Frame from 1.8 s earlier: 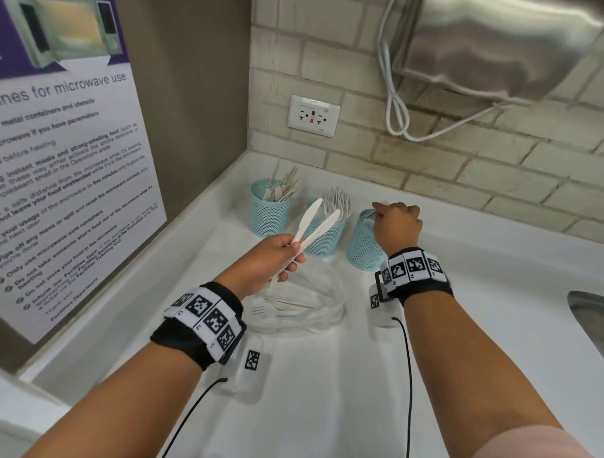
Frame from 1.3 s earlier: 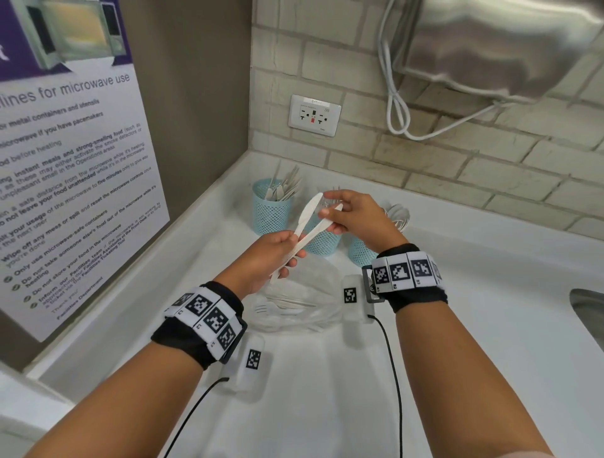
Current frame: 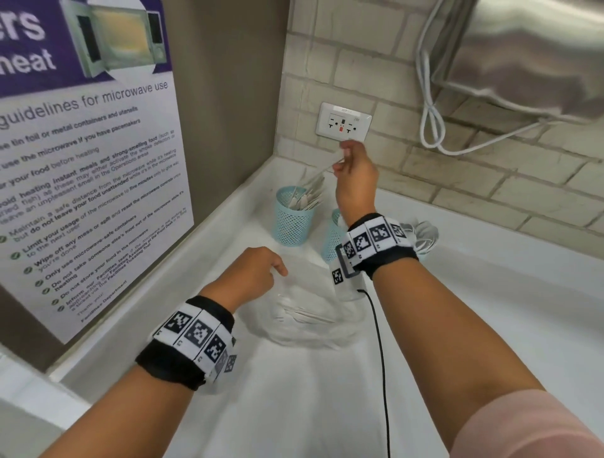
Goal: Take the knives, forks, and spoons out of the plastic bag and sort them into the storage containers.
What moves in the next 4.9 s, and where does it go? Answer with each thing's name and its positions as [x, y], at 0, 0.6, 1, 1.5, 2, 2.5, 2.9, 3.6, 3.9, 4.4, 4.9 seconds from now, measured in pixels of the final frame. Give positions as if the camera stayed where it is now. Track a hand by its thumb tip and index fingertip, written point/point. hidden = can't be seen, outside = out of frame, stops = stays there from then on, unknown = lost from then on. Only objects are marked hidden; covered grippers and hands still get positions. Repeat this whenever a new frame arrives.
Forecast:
clear plastic bag: [310, 307] [309, 310] [294, 312] [300, 315] [298, 314] [308, 320] stops
pair of white plastic knives: [319, 178] [301, 195] hidden hidden hidden hidden hidden hidden hidden hidden hidden
white plastic fork: hidden hidden [286, 320] [287, 325] [304, 306] [344, 246] [338, 247] [329, 258] [318, 252] [302, 236] [270, 226]
pair of white plastic knives: hidden hidden hidden hidden hidden [330, 261] [322, 258] [313, 250] [308, 235] [307, 206] [308, 189]
left hand: [262, 269]/[286, 272] [282, 283]/[294, 278] [273, 297]/[289, 268] [278, 296]/[297, 268] [270, 295]/[290, 265] [326, 270]/[322, 260] [328, 265]/[335, 267] [316, 263]/[322, 260] [304, 250]/[314, 252] [284, 240]/[294, 241] [255, 236]/[269, 236]
right hand: [352, 165]/[341, 147] [317, 181]/[303, 174] [308, 317]/[303, 305] [304, 332]/[310, 319] [323, 323]/[319, 315] [330, 248]/[325, 250] [324, 248]/[317, 246] [341, 239]/[355, 221] [325, 231]/[333, 218] [332, 174]/[333, 171] [320, 167]/[314, 166]

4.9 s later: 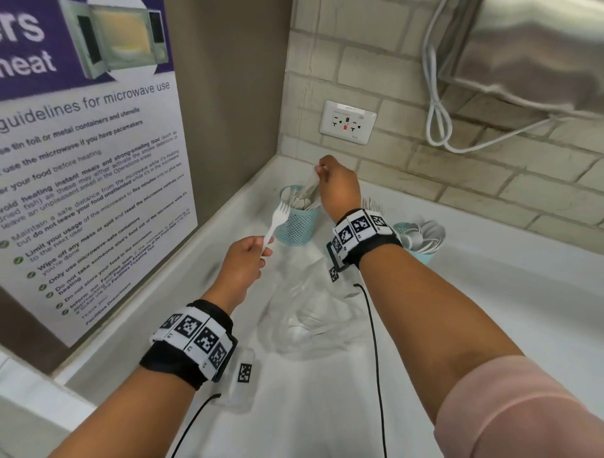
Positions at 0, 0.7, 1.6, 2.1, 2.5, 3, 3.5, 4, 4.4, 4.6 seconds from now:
clear plastic bag: [311, 314] [311, 314] [317, 316] [306, 318] [311, 318] [310, 321] [323, 317] stops
white plastic fork: [274, 227] [299, 218] [350, 212] hidden hidden hidden hidden hidden hidden hidden
few white plastic spoons: hidden hidden hidden hidden [300, 317] [325, 292] [374, 229] [353, 239] stops
white plastic knife: hidden hidden hidden hidden hidden hidden [355, 235] [335, 247] stops
left hand: [259, 237]/[273, 237] [287, 233]/[293, 225] [301, 310]/[302, 290] [289, 300]/[308, 270] [289, 304]/[313, 275] [284, 300]/[303, 269] [346, 252]/[346, 240] [345, 259]/[355, 273] [351, 260]/[359, 267] [349, 260]/[361, 276]
right hand: [324, 166]/[318, 165] [306, 182]/[312, 201] [360, 217]/[351, 207] [323, 330]/[315, 314] [314, 337]/[316, 319] [324, 318]/[338, 311] [348, 238]/[339, 244] [333, 238]/[325, 238] [334, 233]/[322, 226] [330, 234]/[314, 240]

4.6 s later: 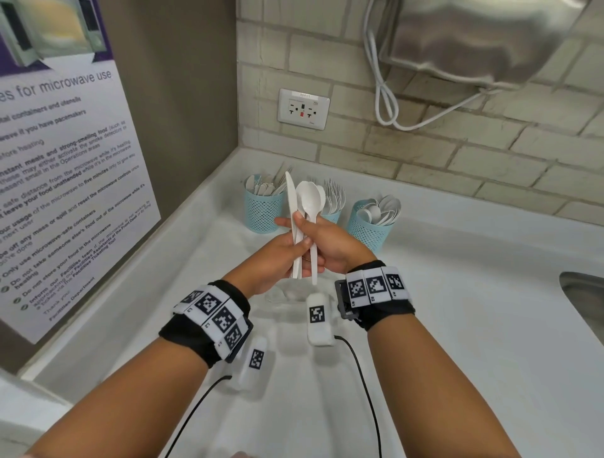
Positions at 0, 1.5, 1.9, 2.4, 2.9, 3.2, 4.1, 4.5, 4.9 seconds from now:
few white plastic spoons: [311, 215] [301, 227] [304, 227] [300, 232] [260, 205] [241, 206] [268, 210] [307, 219] [332, 231]
white plastic knife: [294, 223] [279, 212] [282, 214] [285, 215] [277, 163] [297, 154] hidden hidden hidden
left hand: [311, 236]/[324, 249] [288, 229]/[300, 234] [288, 223]/[302, 233] [288, 226]/[306, 243] [247, 206]/[263, 216] [233, 214]/[247, 218] [265, 214]/[277, 226] [298, 218]/[314, 237] [313, 226]/[323, 244]
right hand: [292, 213]/[277, 220] [321, 216]/[315, 200] [323, 207]/[314, 202] [309, 192]/[303, 185] [307, 130]/[313, 128] [322, 128]/[317, 120] [273, 197]/[269, 182] [310, 191]/[306, 195] [346, 196]/[347, 197]

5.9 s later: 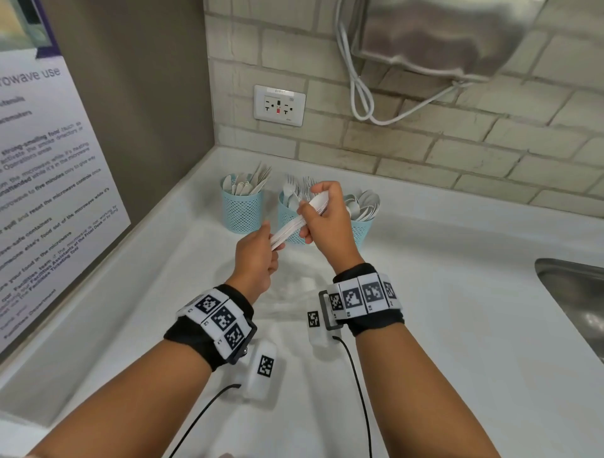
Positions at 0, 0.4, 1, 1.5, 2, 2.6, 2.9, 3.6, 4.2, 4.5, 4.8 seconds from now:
clear plastic bag: [288, 296] [288, 296] [289, 283] [278, 288] [270, 283] [269, 289] [284, 290] stops
few white plastic spoons: [299, 220] [382, 179] [344, 195] hidden hidden hidden hidden hidden hidden hidden hidden
white plastic spoon: hidden hidden hidden hidden hidden [297, 241] [302, 212] [293, 218] [360, 189] [370, 190] [382, 174]
white plastic knife: hidden hidden hidden hidden hidden [287, 248] [292, 231] [278, 226] [300, 207] [308, 202] [299, 199]
left hand: [267, 221]/[277, 236] [285, 231]/[276, 240] [253, 271]/[266, 253] [256, 295]/[260, 252] [237, 293]/[254, 244] [235, 306]/[251, 253] [276, 270]/[266, 243] [275, 236]/[285, 239] [294, 221]/[306, 226] [299, 210]/[315, 221] [289, 209]/[305, 216]
right hand: [305, 202]/[313, 192] [405, 161]/[414, 153] [356, 196]/[355, 192] [280, 267]/[272, 273] [279, 299]/[284, 292] [283, 259]/[271, 258] [285, 208]/[267, 218] [284, 211]/[288, 202] [398, 157]/[388, 158] [403, 151]/[398, 148] [423, 133]/[419, 127]

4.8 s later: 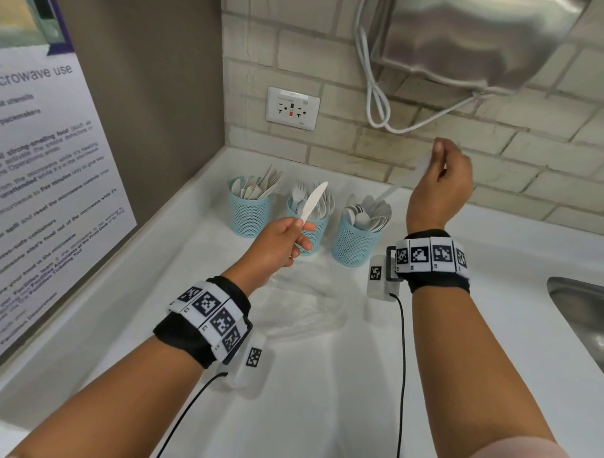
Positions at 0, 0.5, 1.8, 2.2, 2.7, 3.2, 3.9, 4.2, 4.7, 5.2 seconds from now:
white plastic spoon: [396, 186] [364, 202] hidden hidden hidden hidden hidden hidden hidden hidden
white plastic knife: [310, 208] [287, 209] [250, 183] hidden hidden hidden hidden hidden hidden hidden
blue mesh knife cup: [250, 212] [250, 212] [250, 207] [235, 213] [238, 213] [238, 211] [240, 210] stops
bunch of white plastic knives: [255, 186] [255, 186] [255, 186] [237, 188] [238, 187] [231, 183] [238, 186] [246, 187] stops
left hand: [299, 218]/[315, 225] [280, 221]/[294, 213] [268, 215]/[237, 189] [256, 211]/[234, 195] [259, 220]/[237, 194] [259, 222]/[238, 193] [259, 222]/[242, 194] [258, 226]/[242, 197] [260, 228]/[240, 201] [263, 224]/[236, 200]
right hand: [443, 146]/[439, 140] [371, 200]/[371, 202] [270, 179]/[257, 172] [220, 194]/[258, 160] [217, 174]/[264, 141] [210, 182]/[225, 170] [218, 172]/[246, 144] [235, 171]/[239, 156] [223, 174]/[232, 159] [241, 165]/[233, 155]

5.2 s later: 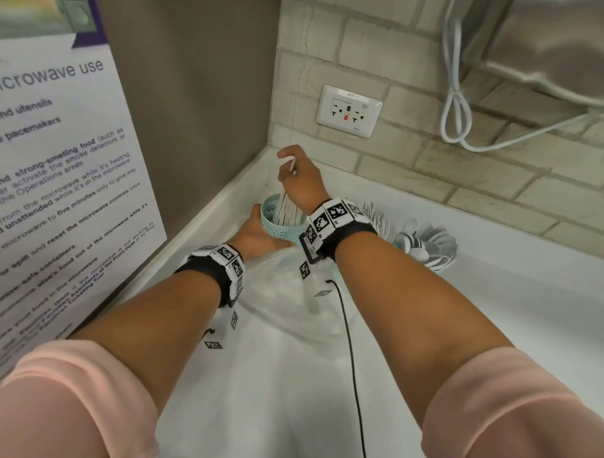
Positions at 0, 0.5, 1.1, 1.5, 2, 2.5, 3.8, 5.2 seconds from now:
bunch of white plastic forks: [375, 218] [375, 218] [355, 215] [351, 222] [347, 213] [350, 224] [346, 222] [364, 226]
left hand: [302, 243]/[274, 209] [278, 236]/[252, 218] [368, 261]/[336, 218] [360, 250]/[336, 213] [367, 256]/[344, 226] [358, 255]/[334, 215] [361, 264]/[338, 221] [433, 290]/[389, 245]
right hand: [285, 174]/[277, 162] [342, 166]/[358, 158] [330, 213]/[355, 184] [327, 201]/[331, 197] [334, 211]/[333, 206] [337, 199]/[341, 184] [336, 205]/[342, 198] [398, 231]/[418, 210]

